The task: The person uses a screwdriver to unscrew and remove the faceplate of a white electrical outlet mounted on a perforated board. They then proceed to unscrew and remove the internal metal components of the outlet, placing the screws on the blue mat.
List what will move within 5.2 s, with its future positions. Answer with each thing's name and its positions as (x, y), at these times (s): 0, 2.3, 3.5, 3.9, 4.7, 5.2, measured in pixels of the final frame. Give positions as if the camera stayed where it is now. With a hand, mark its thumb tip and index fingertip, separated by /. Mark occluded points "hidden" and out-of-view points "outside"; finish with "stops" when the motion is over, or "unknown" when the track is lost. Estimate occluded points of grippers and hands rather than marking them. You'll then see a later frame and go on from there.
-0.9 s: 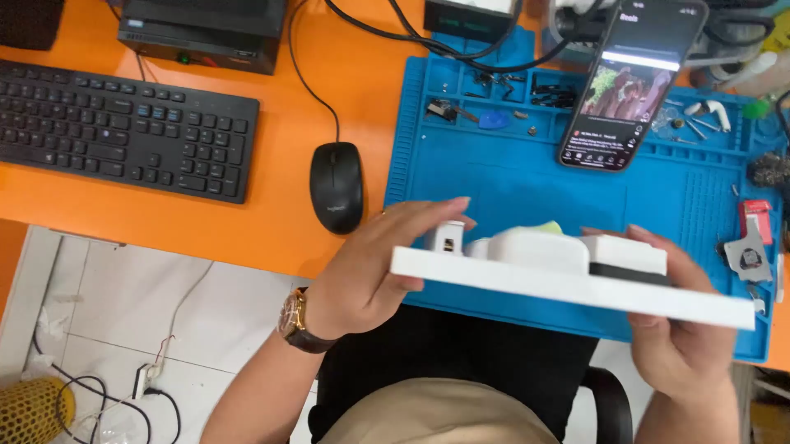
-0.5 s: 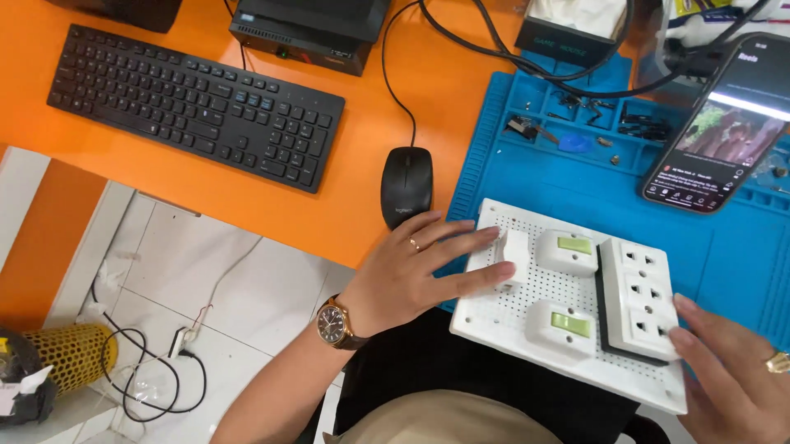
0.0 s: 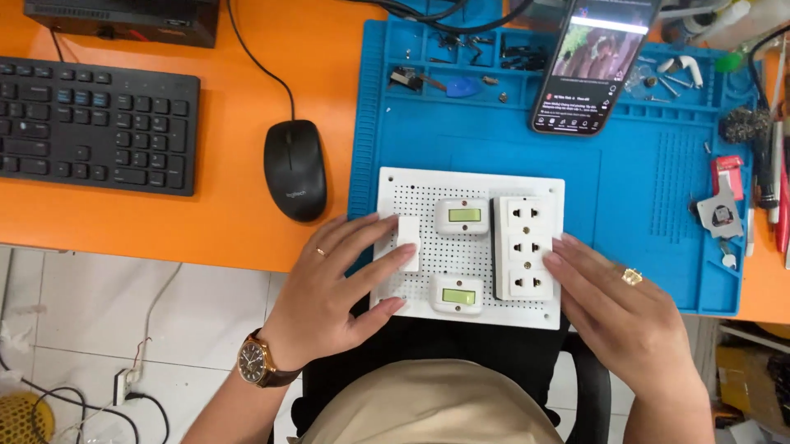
white perforated switch board: (469, 249) (468, 226) (458, 229) stops
white outlet faceplate: (526, 247) (509, 233) stops
silver precision screwdriver: hidden (707, 243) (563, 256) (519, 254) stops
brass faceplate screw: (526, 229) (511, 217) stops
left hand: (404, 299)/(411, 248) (501, 312)/(506, 257) (475, 274)/(507, 265) (476, 274)/(503, 265) (498, 299)/(504, 260) (510, 269)/(503, 237)
right hand: (562, 287)/(548, 262) (676, 265)/(678, 251) (541, 269)/(575, 241) (570, 257)/(556, 269) (545, 291)/(531, 262) (574, 285)/(542, 265)

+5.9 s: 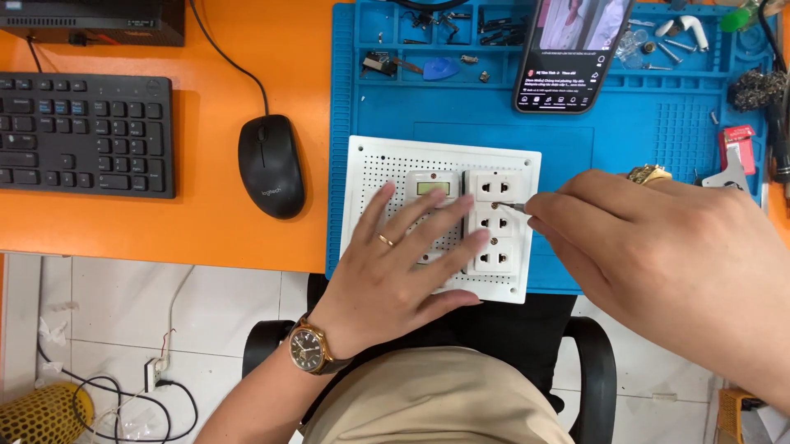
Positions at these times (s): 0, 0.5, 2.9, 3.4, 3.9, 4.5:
silver precision screwdriver: (518, 207) (503, 208) hidden (653, 229) (631, 232) (652, 230)
brass faceplate screw: (495, 206) (498, 207) (440, 139) stops
left hand: (484, 294)/(485, 232) (473, 282)/(483, 236) (439, 338)/(469, 307) (478, 235)/(489, 216) (491, 209)/(488, 216) (468, 196)/(497, 168)
right hand: (544, 234)/(538, 209) (576, 217)/(550, 226) unknown

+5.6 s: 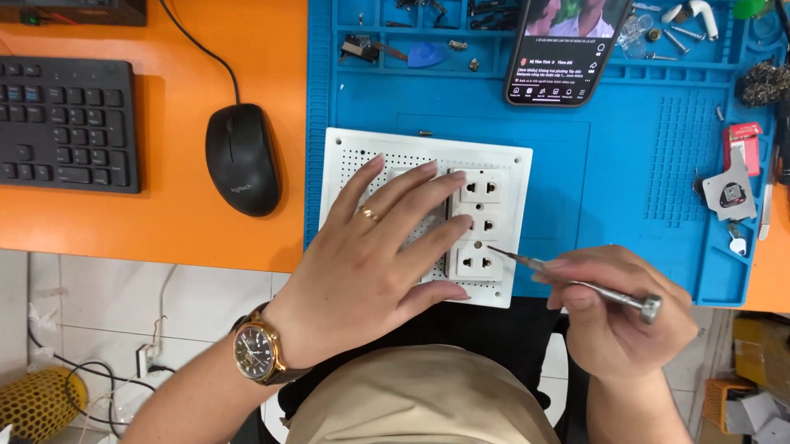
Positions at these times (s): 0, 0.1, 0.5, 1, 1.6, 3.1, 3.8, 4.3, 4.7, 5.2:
white outlet faceplate: (479, 224) (479, 224) (479, 224) (479, 224) (479, 224) (479, 224) (476, 228) (487, 230) (405, 162) (281, 67)
silver precision screwdriver: (574, 279) (559, 273) (550, 267) (532, 259) (526, 255) (489, 247) (479, 249) (521, 258) (654, 252) (617, 221)
left hand: (471, 292)/(464, 225) (467, 294)/(459, 225) (456, 286)/(460, 234) (450, 284)/(457, 236) (450, 286)/(456, 238) (452, 282)/(459, 237) (473, 297)/(528, 163) (481, 302)/(527, 159) (430, 234)/(413, 100) (334, 95)/(256, 8)
right hand: (573, 285)/(559, 267) (554, 280)/(547, 263) (532, 261)/(531, 257) (504, 258)/(507, 251) (509, 262)/(537, 245) (549, 290)/(513, 262) (532, 283)/(508, 260) (569, 298)/(537, 261) (642, 243)/(644, 233) (617, 208)/(614, 208)

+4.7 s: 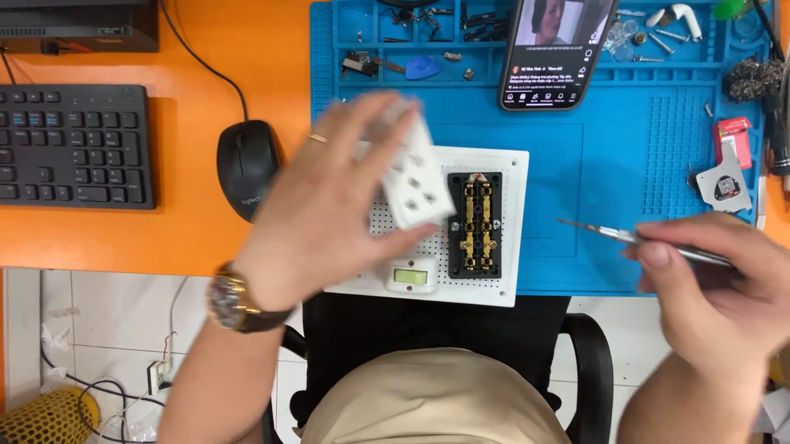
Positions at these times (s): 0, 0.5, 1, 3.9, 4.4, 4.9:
white perforated switch board: (422, 222) (422, 222) (422, 222) (425, 206) (423, 214) (426, 219)
white outlet faceplate: (410, 166) (289, 82) (295, 115) stops
silver precision screwdriver: (654, 243) (617, 215) (649, 224) hidden (622, 210) (579, 219)
left hand: (437, 235)/(416, 107) (339, 106)/(265, 29) (385, 144)/(348, 75) (464, 284)/(465, 247) (456, 289)/(464, 251) (453, 288)/(469, 253)
right hand: (642, 235)/(643, 226) (616, 203)/(614, 203) (625, 209)/(638, 210) unknown

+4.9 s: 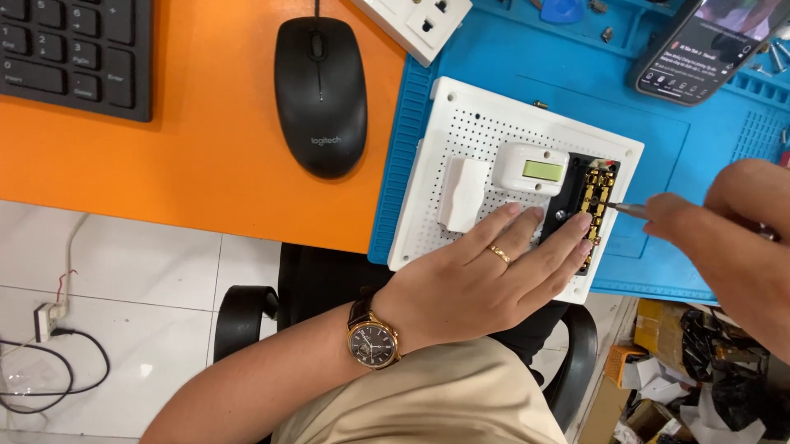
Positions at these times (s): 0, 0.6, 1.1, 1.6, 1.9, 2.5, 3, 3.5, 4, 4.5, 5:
white perforated switch board: (513, 190) (513, 191) (533, 196) stops
silver precision screwdriver: (673, 217) (636, 215) (637, 220) (630, 219) (625, 218) (616, 216) (652, 237) (675, 230) (611, 218) (667, 240) (636, 213)
left hand: (550, 277)/(585, 242) (559, 275)/(586, 239) (587, 224)/(584, 203) (597, 185)/(583, 193) (599, 174)/(590, 187) (549, 75)/(548, 83) (562, 60)/(548, 62) (516, 115)/(554, 111) (533, 70)/(541, 94) (542, 31)/(551, 51) (553, 156)/(589, 180)
right hand: (673, 239)/(658, 204) (643, 261)/(639, 186) (672, 299)/(637, 234) (668, 301)/(648, 228) (666, 279)/(637, 225) (663, 236)/(638, 211) (649, 240)/(622, 206) (653, 258)/(635, 219) (647, 275)/(627, 227) (648, 280)/(632, 222) (679, 254)/(645, 216)

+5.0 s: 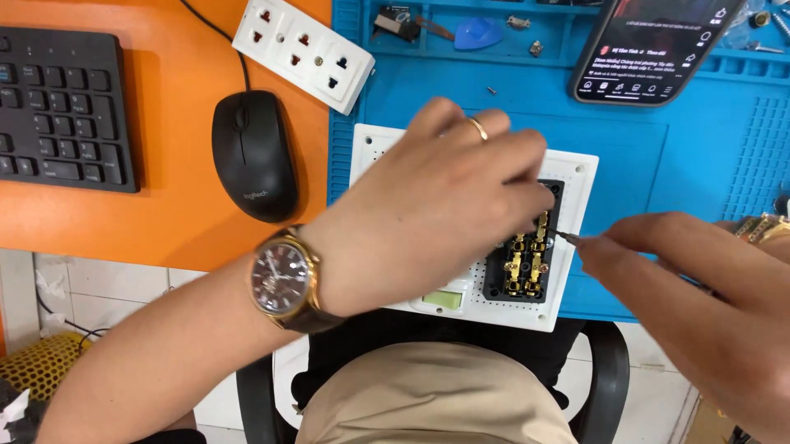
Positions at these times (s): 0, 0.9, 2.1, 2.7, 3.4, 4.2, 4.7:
silver precision screwdriver: (578, 241) (787, 208) (682, 252) (674, 248) (700, 261) (684, 294) (662, 311)
left hand: (475, 189)/(513, 211) (565, 174)/(558, 170) (500, 291)/(479, 182) (496, 310)/(491, 196) (496, 301)/(486, 196) (552, 338)/(547, 226) (539, 302)/(539, 229)
right hand: (626, 285)/(588, 243) (786, 248)/(746, 272) (689, 249)/(694, 242) (680, 236)/(678, 232) (696, 249)/(719, 232) (686, 294)/(667, 268) (623, 298)/(632, 286)

